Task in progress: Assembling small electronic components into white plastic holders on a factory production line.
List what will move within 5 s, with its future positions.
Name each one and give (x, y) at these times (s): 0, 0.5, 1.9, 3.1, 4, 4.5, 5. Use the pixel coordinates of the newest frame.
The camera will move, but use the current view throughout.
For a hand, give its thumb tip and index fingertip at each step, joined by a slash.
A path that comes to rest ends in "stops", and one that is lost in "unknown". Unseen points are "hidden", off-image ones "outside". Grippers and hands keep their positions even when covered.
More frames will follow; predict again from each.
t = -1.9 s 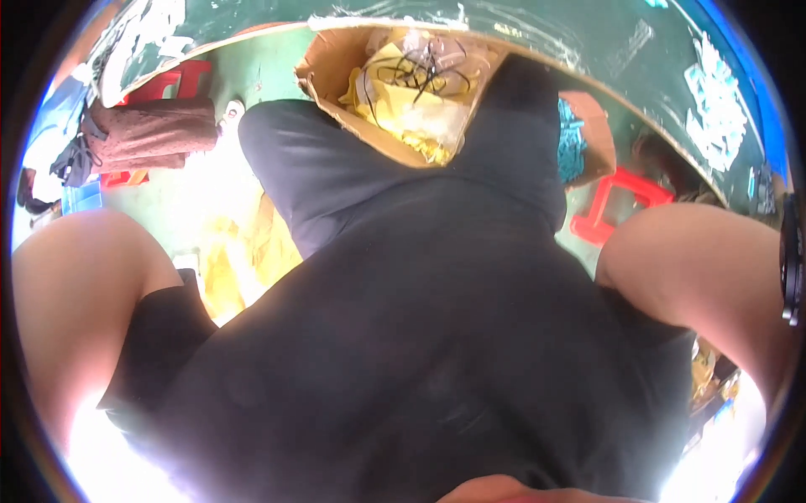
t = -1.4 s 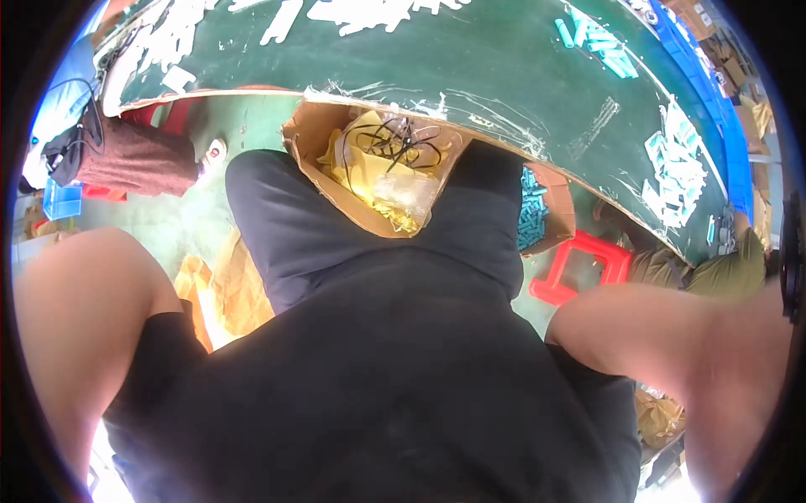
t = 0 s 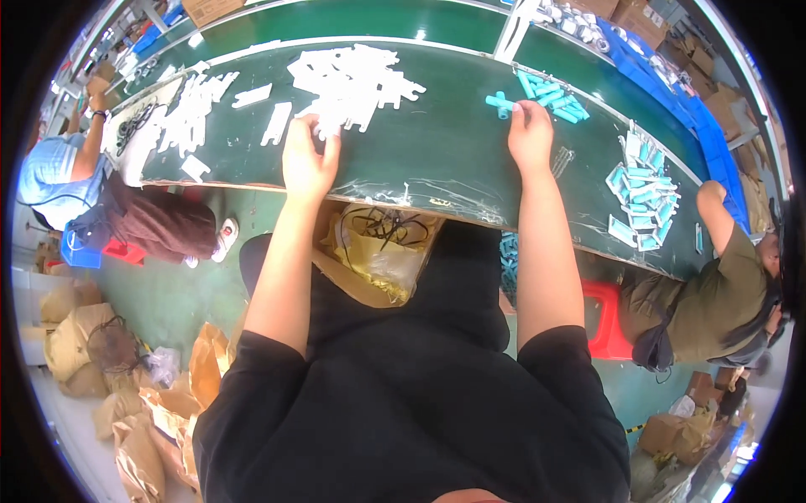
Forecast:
white plastic holder: (330, 121) (355, 144) (428, 170) (427, 171) (429, 180) stops
teal battery with wire: (501, 104) (515, 103) (455, 139) (459, 137) (441, 174) (440, 181) (438, 186)
left hand: (336, 130)/(320, 117) (332, 128)/(328, 137) (414, 177)/(413, 176) (420, 172)/(426, 162) (386, 119)/(389, 118) (391, 121)/(396, 122) (395, 126)/(397, 127)
right hand: (517, 105)/(521, 104) (536, 97)/(534, 95) (457, 157)/(461, 130) (458, 151)/(458, 125) (451, 195)/(438, 159) (450, 203)/(437, 169) (447, 212)/(436, 180)

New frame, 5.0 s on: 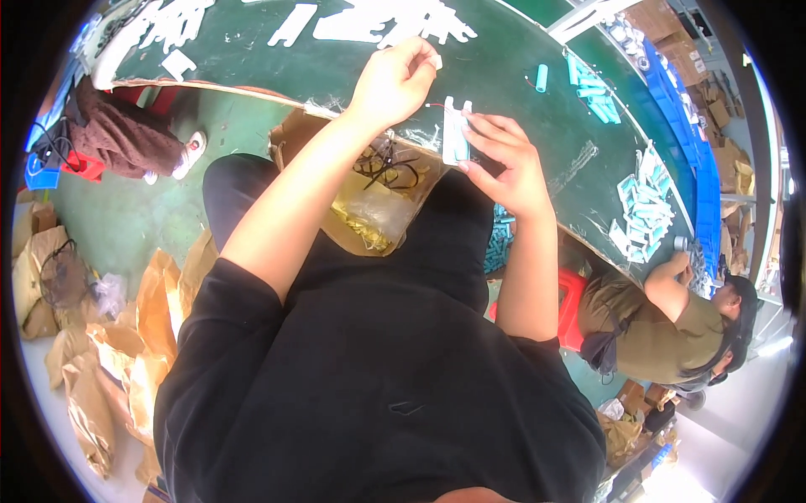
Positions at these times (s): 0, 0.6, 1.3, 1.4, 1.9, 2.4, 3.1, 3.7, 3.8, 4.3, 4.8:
white plastic holder: (456, 132) (456, 128) (627, 232) (624, 230) hidden hidden hidden hidden hidden hidden hidden
teal battery with wire: (462, 137) (460, 137) (629, 232) (627, 231) hidden hidden hidden hidden hidden hidden hidden
teal battery with wire: (542, 78) (542, 78) (542, 78) (542, 78) (542, 78) (538, 78) (516, 110) (513, 103) (515, 98) stops
white plastic holder: hidden hidden hidden hidden hidden (408, 45) (423, 73) (421, 75) (421, 77) (466, 130) (459, 128)
yellow tape backing strip: (436, 60) (409, 54) (366, 178) (360, 172) hidden hidden hidden hidden hidden hidden hidden
left hand: (434, 60)/(435, 63) (410, 53)/(411, 53) (363, 187)/(364, 184) (355, 181)/(359, 174) (382, 163)/(395, 156) (416, 84)/(414, 55) (424, 83)/(435, 61) (428, 115)/(450, 85) (437, 113)/(445, 81) (465, 138)/(470, 130) (438, 136)/(440, 131)
right hand: (466, 167)/(466, 131) (452, 167)/(462, 121) (624, 230)/(639, 233) (624, 228)/(640, 231) (626, 210)/(647, 209) (529, 94)/(531, 86) (523, 87)/(530, 76) (507, 114)/(511, 86) (505, 111)/(512, 86) (506, 101)/(519, 85) (507, 101)/(518, 85)

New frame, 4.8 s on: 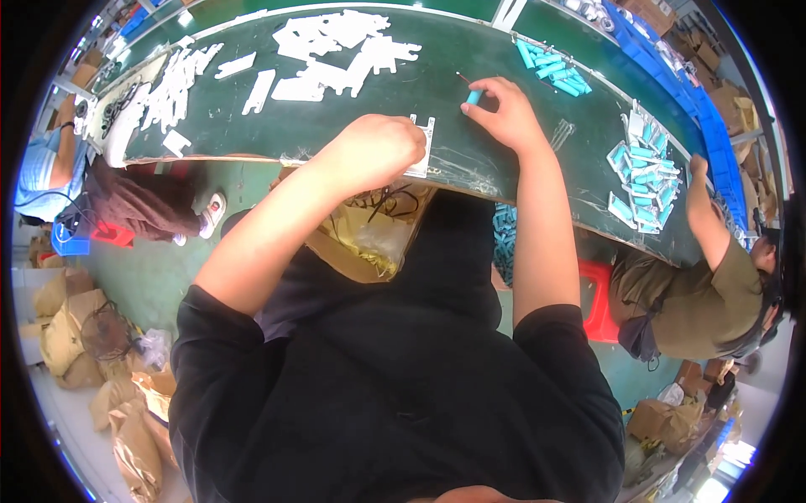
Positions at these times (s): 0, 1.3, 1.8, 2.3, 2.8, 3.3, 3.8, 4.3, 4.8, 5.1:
teal battery with wire: (474, 97) (475, 97) (472, 100) (441, 134) (435, 139) (430, 141) (432, 146) (429, 148) (437, 146) (441, 146)
white plastic holder: (421, 147) (422, 151) (429, 141) (427, 140) (430, 139) (429, 140) (430, 142) (424, 143) (432, 142) (436, 140)
yellow tape backing strip: hidden hidden hidden (413, 111) (403, 95) (406, 98) (406, 101) hidden hidden hidden
left hand: (402, 160)/(404, 155) (414, 146)/(420, 139) (426, 142)/(436, 128) (413, 109)/(416, 104) (403, 98)/(405, 96) (407, 100)/(406, 99) (408, 103)/(406, 101) (371, 217)/(376, 223) (360, 219)/(368, 214) (308, 102)/(298, 74)
right hand: (467, 107)/(474, 88) (467, 107)/(476, 87) (469, 110)/(473, 90) (450, 153)/(448, 118) (444, 163)/(441, 128) (442, 164)/(435, 128) (437, 177)/(436, 142) (434, 177)/(433, 142) (439, 171)/(441, 137) (438, 170)/(444, 138)

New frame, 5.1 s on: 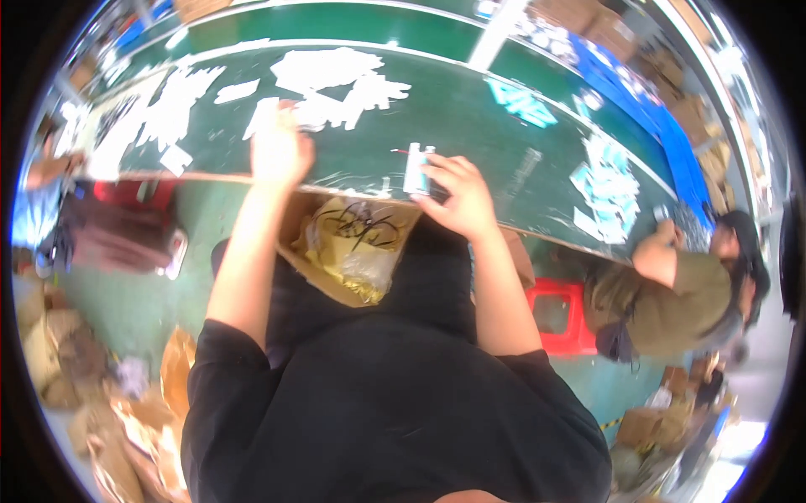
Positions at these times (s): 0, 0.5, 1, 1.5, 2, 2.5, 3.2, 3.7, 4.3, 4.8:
teal battery with wire: (422, 175) (422, 171) (613, 205) hidden hidden hidden hidden hidden hidden hidden
white plastic holder: (417, 170) (419, 167) (611, 206) hidden hidden hidden hidden hidden hidden hidden
white plastic holder: hidden (298, 122) (299, 125) (412, 163) (404, 165) (405, 161) (404, 158) (401, 161) stops
teal battery with wire: hidden hidden hidden hidden hidden (518, 98) (482, 131) (453, 158) stops
left hand: (301, 134)/(293, 107) (287, 133)/(288, 105) (290, 137)/(288, 115) (404, 187)/(395, 169) (398, 194)/(398, 185) (401, 188)/(401, 183) (393, 176)/(403, 168) (394, 176)/(399, 173) (388, 167)/(390, 166) (391, 165)/(393, 161)
right hand: (419, 196)/(424, 167) (418, 195)/(425, 165) (608, 201)/(624, 197) (555, 140)/(564, 128) (486, 102)/(490, 91) (524, 95)/(528, 79) (486, 131)/(482, 105) (463, 156)/(458, 136) stops

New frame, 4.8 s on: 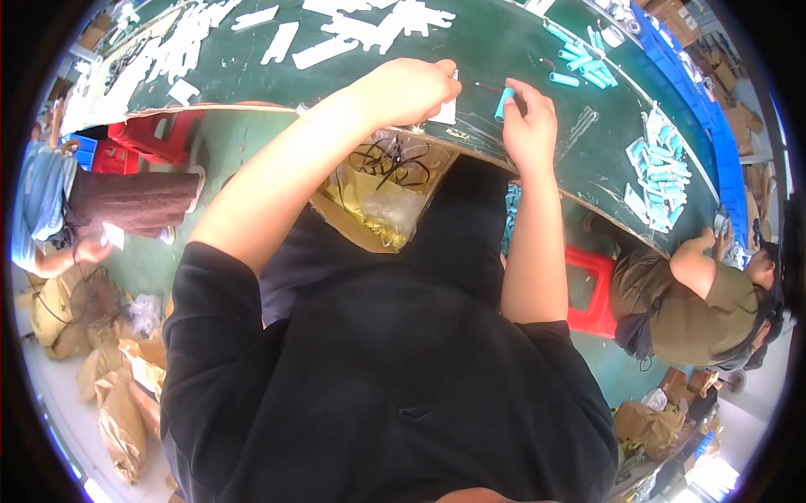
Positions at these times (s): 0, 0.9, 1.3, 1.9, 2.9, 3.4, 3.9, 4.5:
white plastic holder: (445, 101) (438, 103) (438, 103) (437, 104) (434, 105) (434, 106) (485, 124) (670, 207)
teal battery with wire: (505, 103) (508, 104) (478, 98) (448, 107) (444, 110) (440, 112) (489, 129) (671, 206)
yellow tape backing strip: hidden (444, 73) (426, 51) (423, 49) (410, 62) hidden hidden hidden
left hand: (432, 100)/(435, 96) (434, 68)/(436, 66) (424, 51)/(426, 53) (424, 51)/(424, 52) (401, 64)/(402, 64) (361, 187)/(366, 184) (367, 64)/(386, 50) (339, 52)/(354, 38)
right hand: (511, 101)/(511, 84) (502, 115)/(509, 86) (477, 114)/(488, 82) (450, 126)/(452, 96) (436, 136)/(444, 101) (432, 136)/(442, 93) (489, 150)/(498, 111) (662, 204)/(683, 200)

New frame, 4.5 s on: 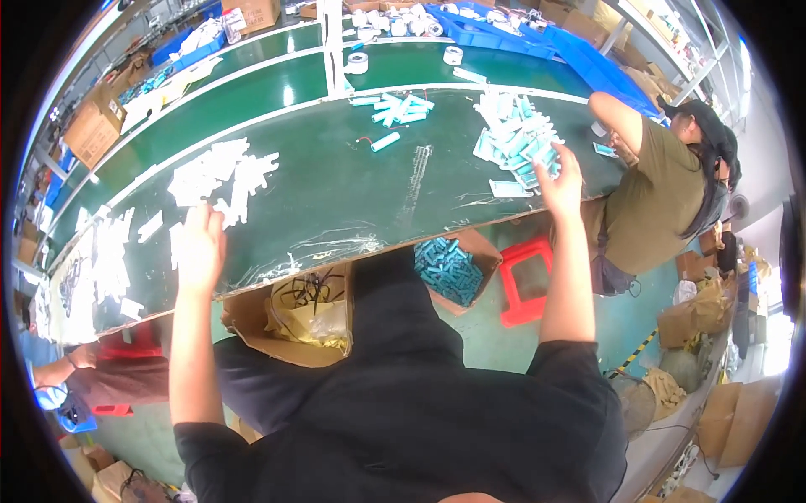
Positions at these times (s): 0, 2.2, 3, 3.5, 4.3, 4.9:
teal battery with wire: (385, 142) (359, 171) (358, 169) (327, 183) (312, 230) (313, 239)
yellow tape backing strip: hidden hidden (304, 214) (274, 208) (279, 208) (282, 209)
left hand: (217, 234)/(220, 218) (302, 247)/(301, 246) (303, 225)/(298, 214) (275, 219)/(270, 214) (276, 218)/(273, 217) (280, 219)/(277, 216)
right hand: (538, 165)/(553, 145) (365, 163)/(365, 148) (362, 180)/(353, 154) (341, 196)/(327, 174) (329, 246)/(313, 226) (332, 257)/(313, 236)

